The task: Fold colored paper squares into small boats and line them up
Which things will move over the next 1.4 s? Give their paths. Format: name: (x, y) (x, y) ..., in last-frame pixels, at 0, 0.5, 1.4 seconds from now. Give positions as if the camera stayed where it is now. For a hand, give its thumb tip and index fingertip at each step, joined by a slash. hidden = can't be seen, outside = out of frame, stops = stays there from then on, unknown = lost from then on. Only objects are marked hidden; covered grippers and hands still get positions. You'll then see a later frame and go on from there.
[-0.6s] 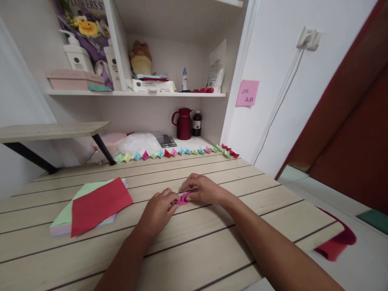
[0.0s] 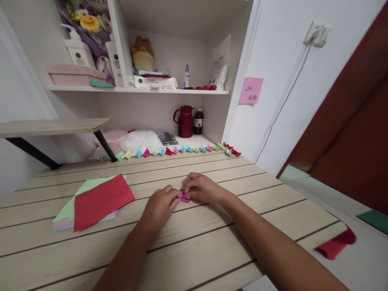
left hand: (178, 199)/(180, 201) (179, 198)/(180, 202) (171, 194)/(176, 187)
right hand: (187, 197)/(185, 197) (187, 196)/(185, 197) (192, 192)/(191, 189)

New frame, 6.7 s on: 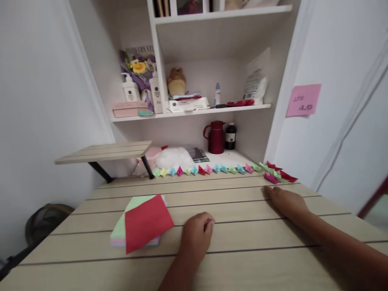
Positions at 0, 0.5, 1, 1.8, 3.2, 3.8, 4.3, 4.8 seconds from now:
red paper square: (147, 222) (147, 222) (153, 212) (221, 215) (228, 223) (221, 228) (223, 224) (223, 225)
left hand: (209, 222)/(215, 226) (201, 222)/(207, 214) (202, 225)/(209, 220) (214, 217)/(211, 217) (217, 229)/(222, 238) (206, 234)/(213, 221) (216, 223)/(214, 222) (210, 224)/(208, 202)
right hand: (270, 193)/(268, 195) (198, 221)/(190, 216) (171, 211)/(172, 214) (241, 213)/(240, 214) (244, 234)/(232, 202) (243, 249)/(237, 244) (250, 225)/(230, 208) (245, 235)/(228, 209)

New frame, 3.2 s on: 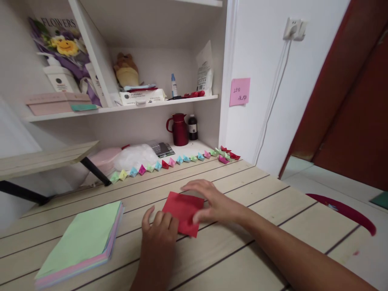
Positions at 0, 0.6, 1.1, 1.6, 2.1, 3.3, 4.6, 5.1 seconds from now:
red paper square: (183, 213) (178, 219) (179, 215) (182, 215) (179, 213) (174, 202) (188, 200) (187, 207)
left hand: (171, 223)/(176, 230) (163, 231)/(169, 216) (171, 217)/(171, 216) (168, 219)/(165, 197) (169, 230)/(174, 221) (171, 235)/(178, 214) (153, 216)/(157, 205) (168, 239)/(188, 225)
right hand: (192, 219)/(182, 192) (192, 234)/(187, 231) (194, 210)/(182, 198) (198, 218)/(184, 199) (200, 227)/(180, 205) (188, 219)/(179, 196) (190, 203)/(189, 205) (198, 228)/(193, 224)

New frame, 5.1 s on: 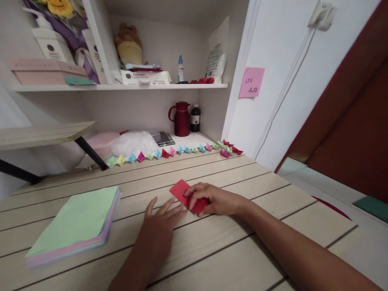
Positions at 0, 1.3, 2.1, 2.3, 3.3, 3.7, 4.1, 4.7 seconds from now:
red paper square: (188, 196) (182, 206) (184, 205) (182, 205) (187, 207) (183, 205) (175, 200) (186, 203)
left hand: (167, 226)/(189, 214) (173, 225)/(187, 221) (171, 231)/(190, 218) (172, 229)/(191, 218) (186, 225)/(191, 216) (186, 224)/(188, 220) (170, 199)/(172, 203) (169, 211)/(180, 202)
right hand: (200, 217)/(194, 213) (192, 203)/(197, 202) (199, 183)/(200, 189) (192, 201)/(198, 198) (202, 203)/(191, 203) (192, 212)/(192, 212) (187, 215)/(183, 197) (202, 204)/(191, 196)

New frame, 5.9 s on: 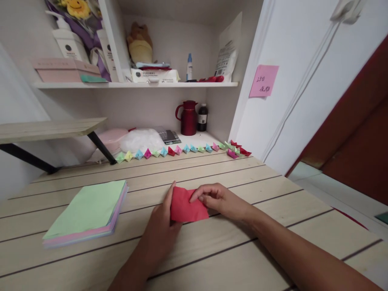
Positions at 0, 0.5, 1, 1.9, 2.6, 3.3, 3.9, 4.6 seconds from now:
red paper square: (187, 206) (197, 209) (201, 210) (192, 205) (195, 212) (199, 217) (196, 216) (194, 208)
left hand: (176, 219)/(172, 182) (179, 214)/(174, 181) (192, 230)/(187, 190) (170, 207)/(184, 202) (162, 223)/(182, 209) (157, 229)/(184, 211) (160, 227)/(183, 207) (167, 242)/(191, 223)
right hand: (198, 199)/(191, 203) (206, 189)/(202, 192) (208, 187)/(205, 186) (202, 194)/(196, 197) (209, 201)/(198, 204) (213, 210)/(196, 200) (206, 208)/(200, 214) (204, 209)/(208, 208)

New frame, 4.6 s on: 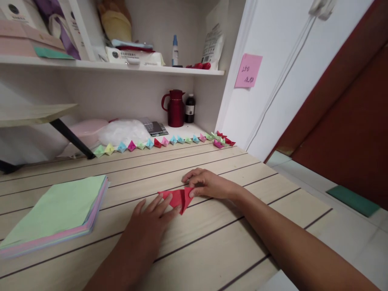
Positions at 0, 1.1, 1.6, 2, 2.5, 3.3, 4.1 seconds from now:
red paper square: (179, 198) (179, 197) (177, 203) (172, 194) (166, 180) (170, 184) (166, 189)
left hand: (152, 235)/(177, 214) (154, 235)/(180, 211) (168, 228)/(184, 213) (156, 205)/(168, 188) (157, 190)/(154, 180) (167, 195)/(165, 192) (161, 191)/(162, 194)
right hand: (190, 198)/(194, 197) (189, 199)/(182, 177) (177, 195)/(179, 193) (174, 190)/(182, 190) (177, 178)/(182, 180) (175, 183)/(181, 187) (170, 203)/(168, 191)

